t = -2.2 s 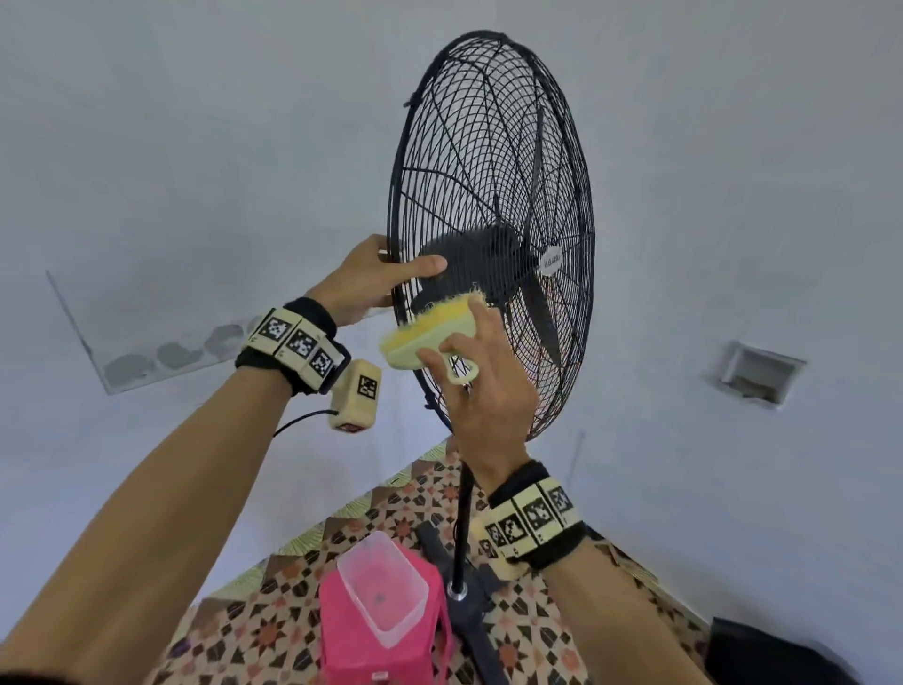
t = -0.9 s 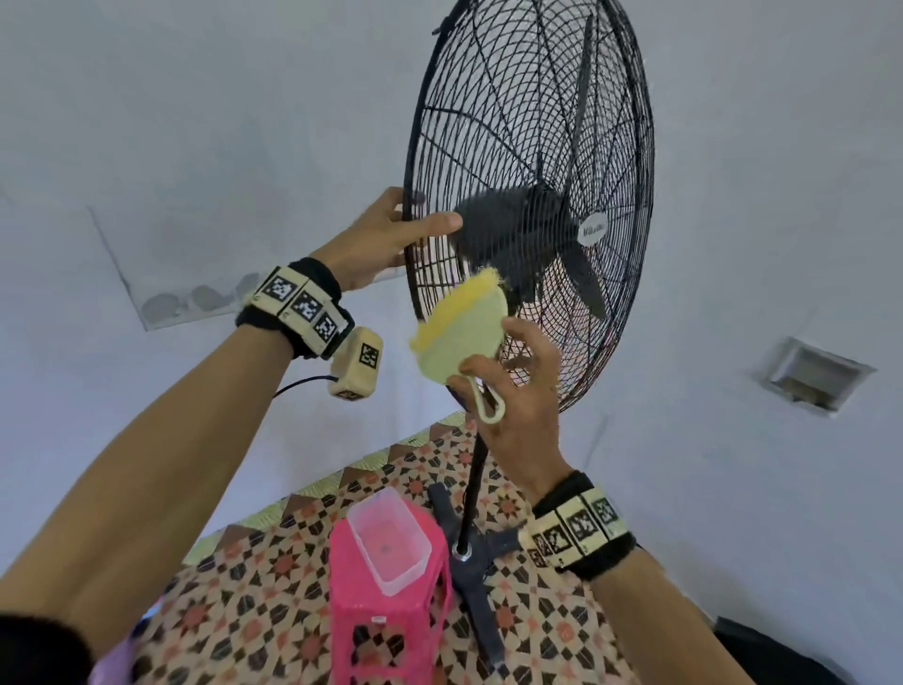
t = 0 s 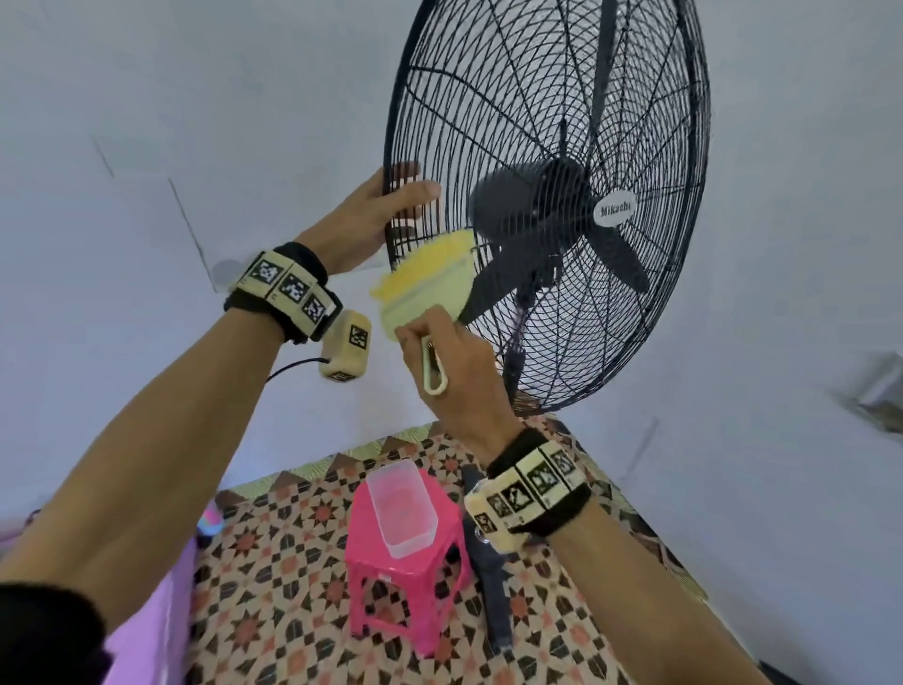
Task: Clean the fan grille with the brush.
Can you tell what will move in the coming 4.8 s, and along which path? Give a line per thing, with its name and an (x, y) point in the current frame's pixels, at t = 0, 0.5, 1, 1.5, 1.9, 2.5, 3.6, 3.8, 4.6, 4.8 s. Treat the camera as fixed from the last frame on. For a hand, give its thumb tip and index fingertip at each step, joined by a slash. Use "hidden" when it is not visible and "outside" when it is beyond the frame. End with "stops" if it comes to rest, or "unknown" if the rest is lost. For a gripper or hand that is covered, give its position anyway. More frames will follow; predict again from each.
yellow hand brush: (426, 288) (446, 305) (472, 300) (499, 350) (526, 321) (502, 308) (501, 253) (501, 242) (528, 219) (529, 253)
black pedestal fan head with wire grille: (550, 202) (563, 200) (566, 196) (584, 195) (601, 193) (581, 186) (562, 183) stops
left hand: (437, 193)/(426, 193) (446, 194)/(433, 198) (452, 199)/(430, 203) (456, 207)/(433, 213) (459, 230)/(429, 241) (414, 229)/(387, 226) (424, 216)/(330, 183) (420, 221)/(328, 188) (428, 219)/(329, 187) (428, 217)/(328, 188)
right hand: (408, 337)/(418, 341) (431, 351)/(438, 358) (483, 317)/(480, 338) (502, 351)/(504, 374) (536, 327)/(531, 349) (502, 297)/(497, 318) (502, 248)/(497, 271) (507, 238)/(502, 263) (534, 219)/(528, 243) (538, 245)/(534, 271)

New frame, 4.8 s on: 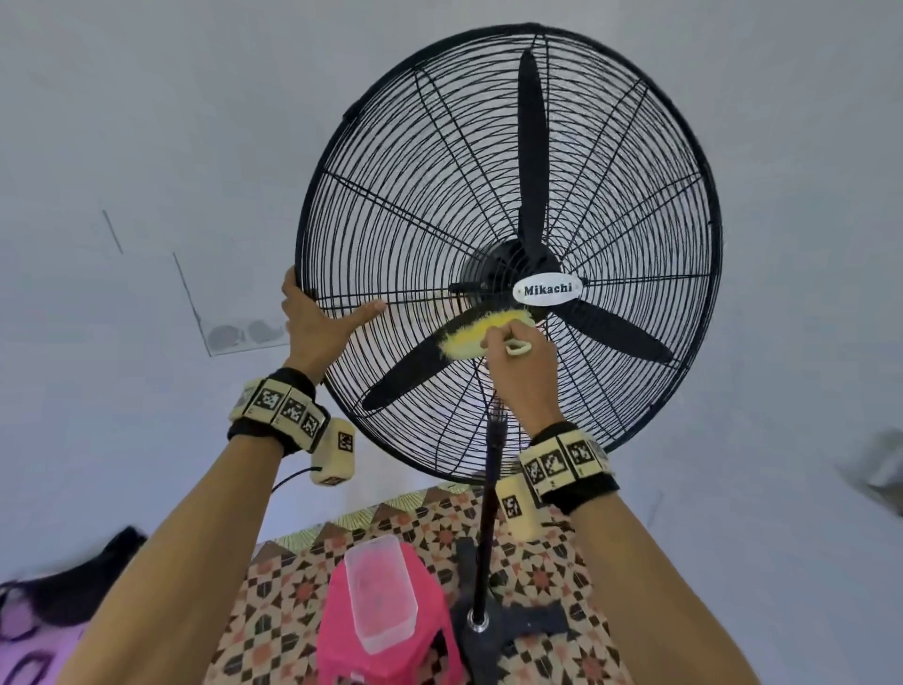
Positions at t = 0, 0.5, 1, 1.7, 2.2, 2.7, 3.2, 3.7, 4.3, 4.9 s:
yellow hand brush: (485, 335) (497, 316) (530, 291) (529, 289) (533, 329) (513, 345) (501, 352) (522, 342) (463, 389) (428, 418)
black pedestal fan head with wire grille: (515, 266) (514, 268) (512, 267) (513, 265) (507, 269) (497, 270) (488, 271) (487, 270) stops
left hand: (385, 301)/(296, 270) (385, 305)/(296, 272) (390, 306)/(299, 274) (394, 308)/(298, 275) (394, 309)/(297, 279) (388, 343)/(326, 316) (380, 353)/(328, 321) (382, 355)/(328, 324) (379, 353)/(327, 325) (371, 358)/(335, 323)
right hand: (494, 328)/(491, 352) (515, 306)/(506, 329) (538, 293)/(534, 319) (543, 303)/(572, 268) (550, 333)/(573, 305) (548, 339)/(558, 328) (545, 347)/(552, 331) (555, 352)/(575, 332) (487, 403)/(505, 376) (460, 427)/(483, 396)

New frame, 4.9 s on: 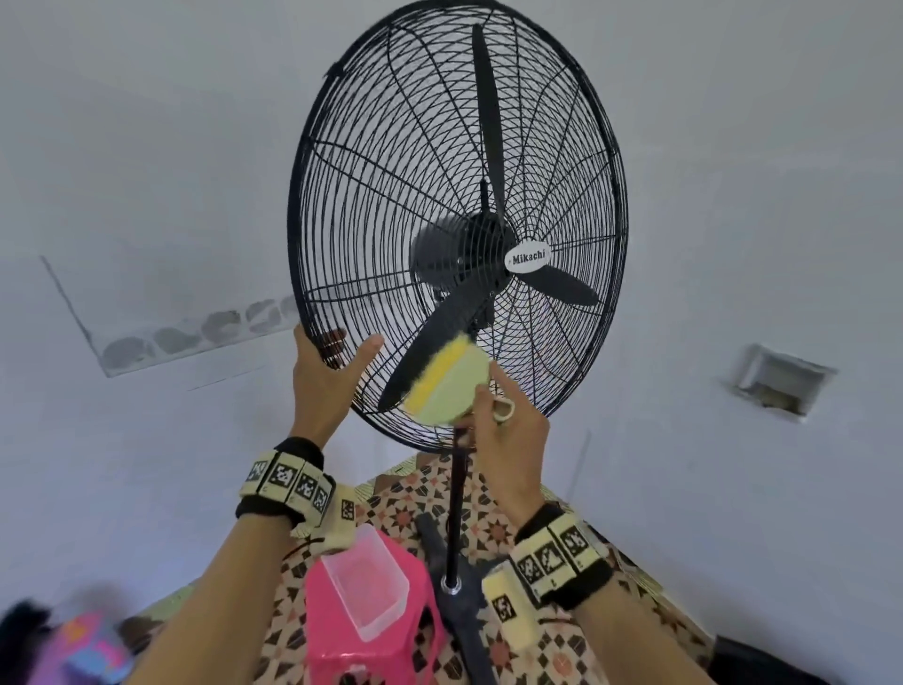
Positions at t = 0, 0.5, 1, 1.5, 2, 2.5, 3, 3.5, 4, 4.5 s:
yellow hand brush: (449, 383) (454, 373) (439, 390) (410, 428) (389, 447) (430, 435) (435, 450) (445, 438) (423, 451) (408, 445)
black pedestal fan head with wire grille: (471, 242) (467, 244) (465, 244) (466, 248) (467, 250) (464, 250) (465, 251) (467, 251) (481, 250) (488, 250)
left hand: (376, 335)/(321, 308) (371, 336)/(341, 331) (377, 339)/(339, 323) (379, 343)/(344, 326) (386, 349)/(345, 334) (385, 348)/(344, 328) (385, 348)/(343, 328) (383, 348)/(343, 328) (393, 367)/(372, 373) (391, 371)/(375, 371)
right hand: (484, 385)/(496, 355) (480, 387)/(498, 359) (462, 411)/(484, 378) (433, 446)/(446, 409) (380, 457)/(376, 457) (416, 445)/(408, 440) (416, 458)/(416, 449) (441, 459)/(429, 462) (418, 479)/(409, 494) (403, 466)/(387, 468)

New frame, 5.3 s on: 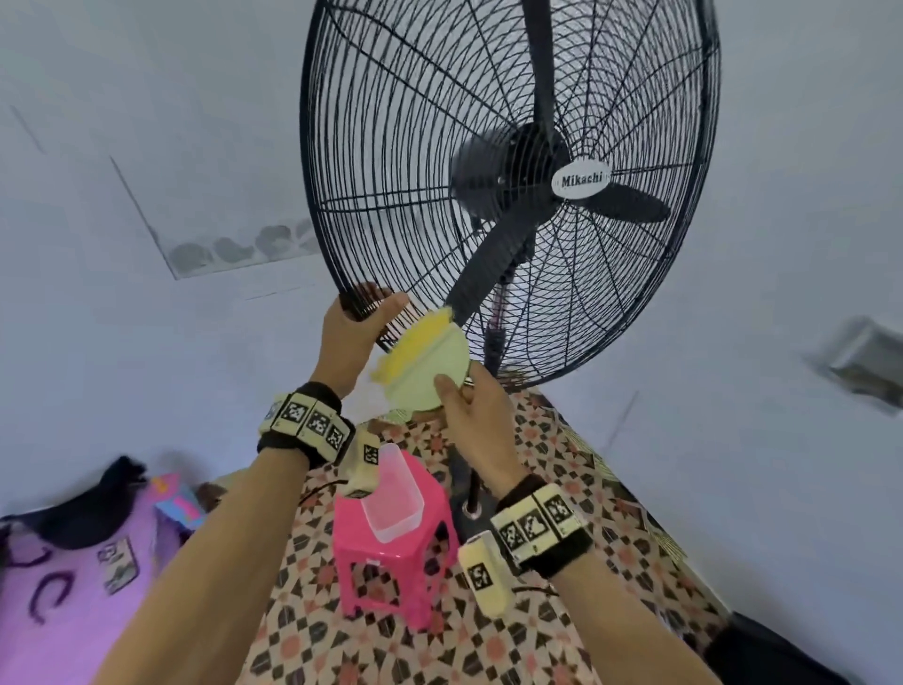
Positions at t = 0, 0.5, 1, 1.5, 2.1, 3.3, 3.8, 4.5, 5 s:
yellow hand brush: (422, 362) (447, 365) (486, 391) (457, 367) (448, 303) (485, 285) (494, 286) (508, 269) (516, 261)
left hand: (404, 297)/(391, 300) (404, 293)/(389, 296) (401, 292)/(388, 300) (407, 300)/(370, 288) (402, 311)/(365, 306) (433, 333)/(358, 313) (438, 334)/(364, 319) (438, 332)/(362, 314) (435, 336)/(361, 321)
right hand: (448, 384)/(450, 385) (466, 380)/(485, 337) (497, 400)/(492, 386) (447, 362)/(469, 371) (450, 319)/(460, 322) (497, 295)/(496, 270) (506, 296)/(504, 273) (524, 273)/(534, 236) (533, 273)/(557, 228)

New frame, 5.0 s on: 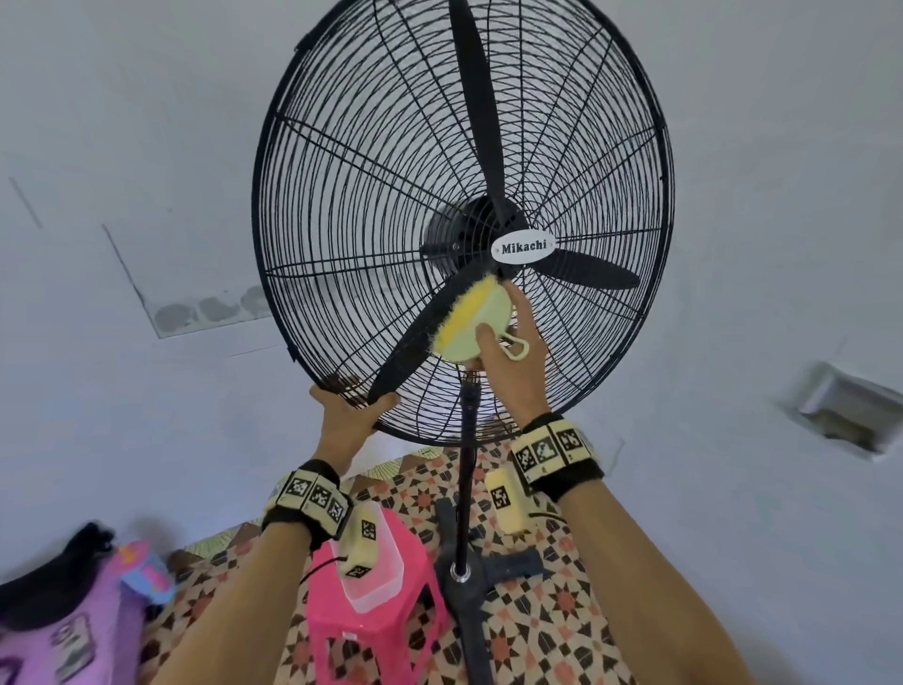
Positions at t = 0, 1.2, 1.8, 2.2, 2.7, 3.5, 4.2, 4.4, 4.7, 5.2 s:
yellow hand brush: (473, 321) (498, 291) (515, 289) (519, 283) (515, 274) (531, 305) (503, 346) (529, 298) (499, 349) (504, 346)
left hand: (401, 392)/(331, 379) (400, 395)/(339, 375) (404, 393)/(331, 376) (404, 391)/(319, 377) (402, 392)/(312, 385) (439, 415)/(356, 402) (436, 410)/(366, 394) stops
right hand: (489, 331)/(509, 289) (511, 297)/(530, 258) (521, 287)/(541, 251) (532, 285)/(555, 248) (530, 280)/(552, 241) (560, 294)/(572, 271) (533, 337)/(537, 310) (551, 306)/(567, 279) (527, 345)/(537, 315) (522, 356)/(540, 326)

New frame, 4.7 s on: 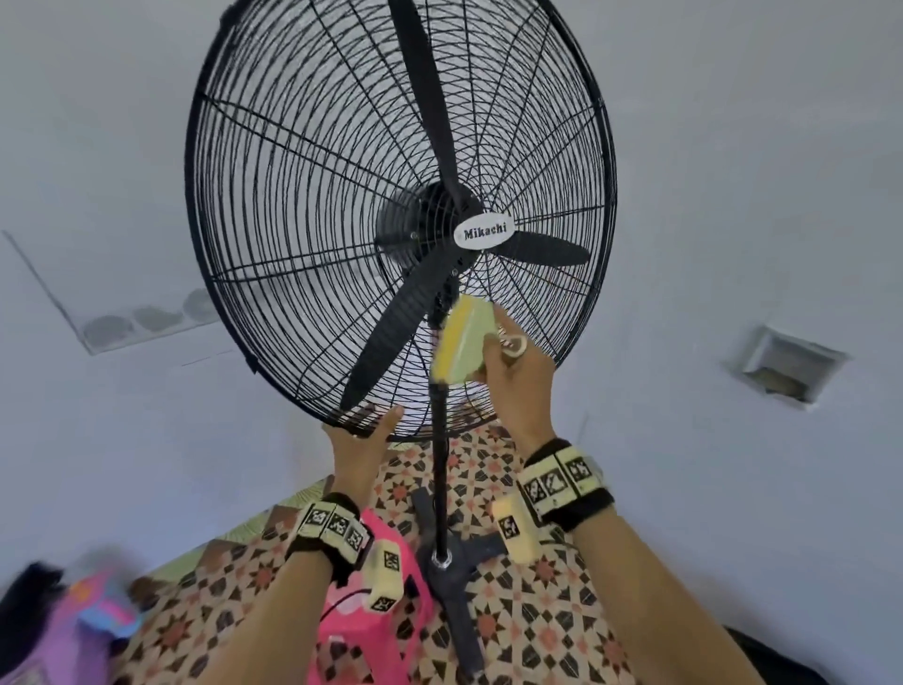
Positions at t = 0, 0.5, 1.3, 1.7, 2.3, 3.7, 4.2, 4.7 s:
yellow hand brush: (464, 339) (469, 336) (462, 356) (453, 386) (427, 433) (420, 462) (393, 474) (402, 465)
left hand: (404, 409)/(328, 402) (406, 408)/(327, 398) (404, 407)/(328, 402) (403, 409)/(329, 400) (399, 412)/(339, 396) (399, 420)/(370, 396) stops
right hand: (492, 333)/(499, 302) (488, 344)/(503, 312) (481, 369)/(493, 340) (468, 401)/(484, 365) (440, 450)/(452, 413) (420, 482)/(413, 501) (393, 490)/(384, 512) (405, 480)/(400, 497)

